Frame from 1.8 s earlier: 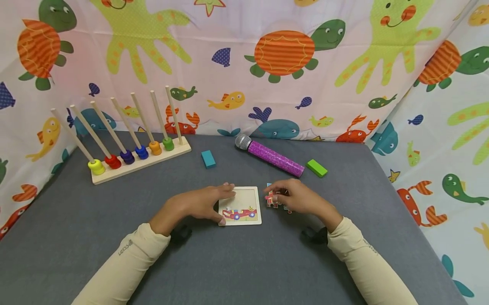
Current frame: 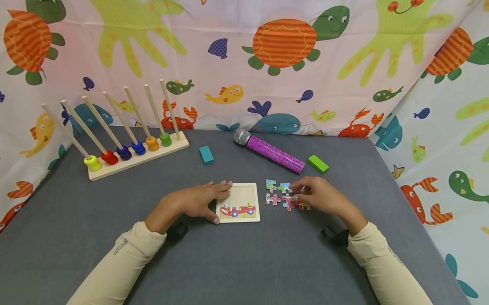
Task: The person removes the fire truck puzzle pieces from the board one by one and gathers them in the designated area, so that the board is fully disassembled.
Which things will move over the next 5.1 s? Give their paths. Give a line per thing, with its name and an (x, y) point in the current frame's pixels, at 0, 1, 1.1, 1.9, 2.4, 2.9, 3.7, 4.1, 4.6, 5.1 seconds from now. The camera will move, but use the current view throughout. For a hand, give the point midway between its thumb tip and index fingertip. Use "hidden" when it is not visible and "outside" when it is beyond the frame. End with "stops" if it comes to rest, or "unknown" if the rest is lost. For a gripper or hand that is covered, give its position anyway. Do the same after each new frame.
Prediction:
puzzle piece with red-white truck bumper: (225, 211) (225, 212) (225, 212) (226, 213) (254, 212) (274, 216) stops
right hand: (292, 193) (229, 209) (228, 209) (227, 210) (254, 205) (273, 210) (273, 198) (251, 203) (244, 206) (241, 206)

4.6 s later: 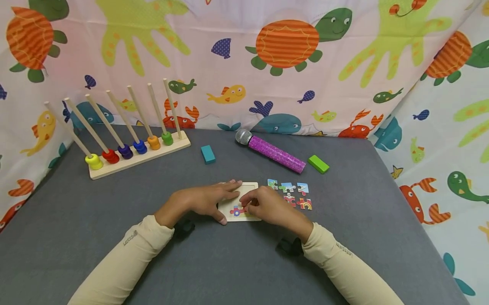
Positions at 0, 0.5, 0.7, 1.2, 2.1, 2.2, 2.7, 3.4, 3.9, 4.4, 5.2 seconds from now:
puzzle piece with red chassis and wheel: (238, 212) (239, 211) (239, 211) (242, 208) (279, 204) (282, 203) (289, 217) stops
right hand: (246, 205) (243, 206) (241, 207) (244, 203) (283, 200) (287, 200) (292, 211) (285, 204) (259, 203) (254, 200) (249, 204)

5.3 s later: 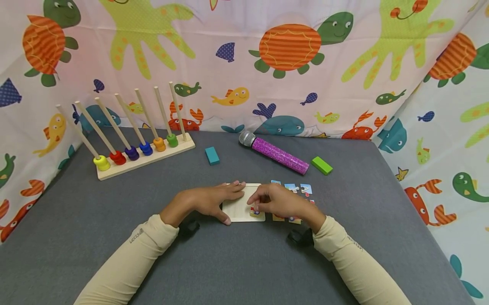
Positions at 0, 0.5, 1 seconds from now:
puzzle piece with wheel and yellow detail: (255, 209) (267, 207) (286, 215)
right hand: (253, 207) (266, 203) (285, 210)

